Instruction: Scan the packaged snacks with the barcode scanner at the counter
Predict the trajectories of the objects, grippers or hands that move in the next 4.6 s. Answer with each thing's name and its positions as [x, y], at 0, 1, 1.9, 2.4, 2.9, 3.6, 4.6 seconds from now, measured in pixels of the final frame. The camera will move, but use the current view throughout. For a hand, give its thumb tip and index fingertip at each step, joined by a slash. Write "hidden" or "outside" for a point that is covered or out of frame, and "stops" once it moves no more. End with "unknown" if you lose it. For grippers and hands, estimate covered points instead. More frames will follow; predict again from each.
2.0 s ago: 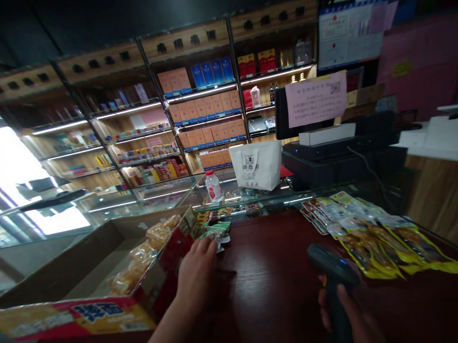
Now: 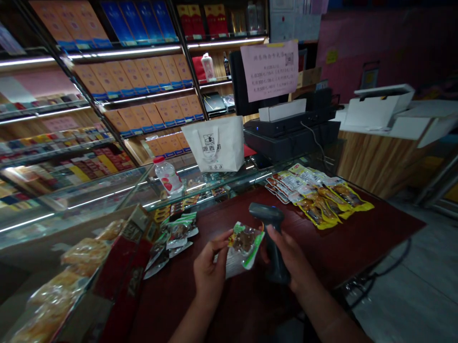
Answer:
black handheld barcode scanner: [271, 231] [276, 240] [293, 233] [271, 248] [274, 248] [403, 221] [343, 228]
small green-edged clear snack packet: [245, 245] [249, 258] [236, 229] [228, 223] [230, 221] [290, 224] [295, 219]
left hand: [226, 245]/[227, 248] [235, 242]/[233, 253] [228, 239]/[221, 240] [223, 235]/[215, 236] [223, 235]/[217, 235] [274, 218]/[270, 217] [204, 245]/[206, 239]
right hand: [268, 224]/[261, 232] [265, 245]/[266, 241] [282, 233]/[282, 229] [268, 256]/[267, 269] [269, 255]/[270, 272] [409, 217]/[374, 217] [344, 228]/[329, 240]

